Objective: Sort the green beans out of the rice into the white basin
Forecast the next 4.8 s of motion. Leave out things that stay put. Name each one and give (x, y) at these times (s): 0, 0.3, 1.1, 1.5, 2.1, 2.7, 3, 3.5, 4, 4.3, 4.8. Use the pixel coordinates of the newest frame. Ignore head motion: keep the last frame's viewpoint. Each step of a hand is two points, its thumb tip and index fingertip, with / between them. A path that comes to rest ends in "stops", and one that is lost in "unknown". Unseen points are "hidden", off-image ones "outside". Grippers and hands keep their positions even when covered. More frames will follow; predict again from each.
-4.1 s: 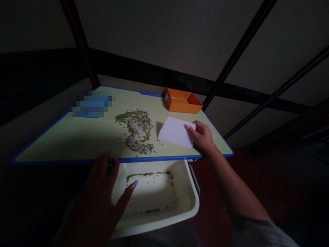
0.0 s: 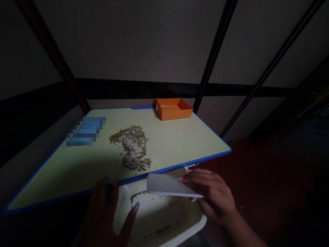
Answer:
white plastic scraper: (172, 186) (163, 189) (165, 175) (170, 176) (168, 173) (168, 169) (167, 169) (166, 164) (170, 160) (168, 158) (169, 163)
right hand: (194, 195)/(184, 191) (185, 197)/(178, 203) (181, 185)/(179, 194) (187, 183)/(182, 187) (185, 184)/(181, 192) (185, 181)/(180, 183) (182, 180)/(177, 183) (180, 175)/(177, 177) (183, 171)/(178, 172) (181, 167)/(177, 169) (183, 174)/(179, 175)

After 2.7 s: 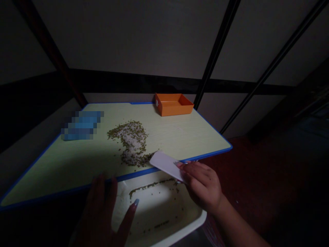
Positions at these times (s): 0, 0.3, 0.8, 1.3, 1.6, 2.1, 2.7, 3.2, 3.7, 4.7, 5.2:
white plastic scraper: (169, 166) (167, 165) (167, 160) (170, 157) (168, 155) (170, 160) (166, 150) (178, 134) (177, 130) (174, 136) (173, 137)
right hand: (185, 178)/(180, 180) (183, 177)/(178, 179) (181, 172)/(177, 174) (184, 167)/(179, 168) (182, 164)/(177, 166) (183, 171)/(179, 172) (180, 158)/(174, 160) (189, 142)/(183, 140) (188, 130)/(189, 134) (179, 126)/(180, 125) (178, 126)/(179, 125)

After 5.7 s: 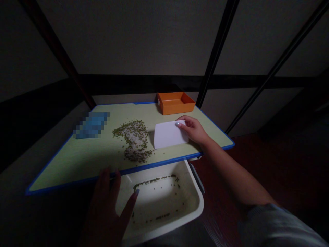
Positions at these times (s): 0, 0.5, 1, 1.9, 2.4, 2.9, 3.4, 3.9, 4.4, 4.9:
white plastic scraper: (171, 134) (172, 135) (175, 132) (170, 130) (172, 134) (173, 137) (173, 140) (171, 145) (173, 134) (175, 139)
right hand: (175, 124)/(177, 124) (175, 124)/(177, 124) (179, 121)/(181, 122) (176, 121)/(176, 121) (176, 123)/(176, 122) (175, 125)/(176, 124) (174, 130)/(179, 130) (174, 135)/(179, 135) (178, 125)/(182, 126) (178, 128)/(182, 130)

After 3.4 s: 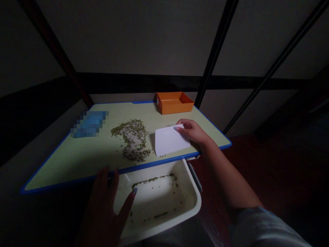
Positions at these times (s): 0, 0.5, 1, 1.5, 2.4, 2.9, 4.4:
white plastic scraper: (172, 140) (170, 145) (171, 134) (173, 139) (170, 137) (171, 137) (168, 133)

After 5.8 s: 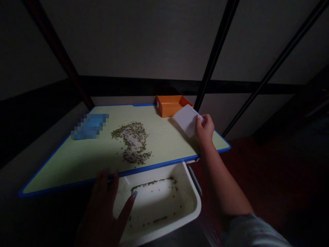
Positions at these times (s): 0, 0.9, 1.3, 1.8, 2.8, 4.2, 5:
white plastic scraper: (188, 120) (165, 138) (165, 141) (171, 140) (170, 141) stops
right hand: (198, 117)/(199, 120) (169, 130)/(173, 131) (169, 132)/(172, 132) (173, 130)/(176, 131) (173, 131)/(175, 131) (172, 132)/(175, 134) (174, 132)/(178, 133)

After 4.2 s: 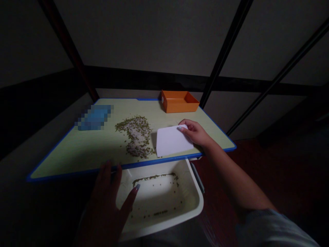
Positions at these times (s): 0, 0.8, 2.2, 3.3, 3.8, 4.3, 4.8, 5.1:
white plastic scraper: (174, 141) (175, 139) (160, 162) (176, 146) (164, 127) (165, 136) (178, 128) (184, 149)
left hand: (129, 188)/(120, 166) (130, 188)/(120, 166) (124, 189)/(119, 168) (124, 190)/(118, 167) (124, 190)/(118, 168) (123, 191)/(119, 167) (125, 193)/(120, 167) (123, 190)/(118, 166)
right hand: (178, 128)/(180, 130) (180, 127)/(183, 129) (174, 175)/(166, 176) (188, 161)/(179, 150) (171, 129)/(165, 126) (175, 135)/(168, 136) (192, 131)/(183, 131) (201, 155)/(191, 152)

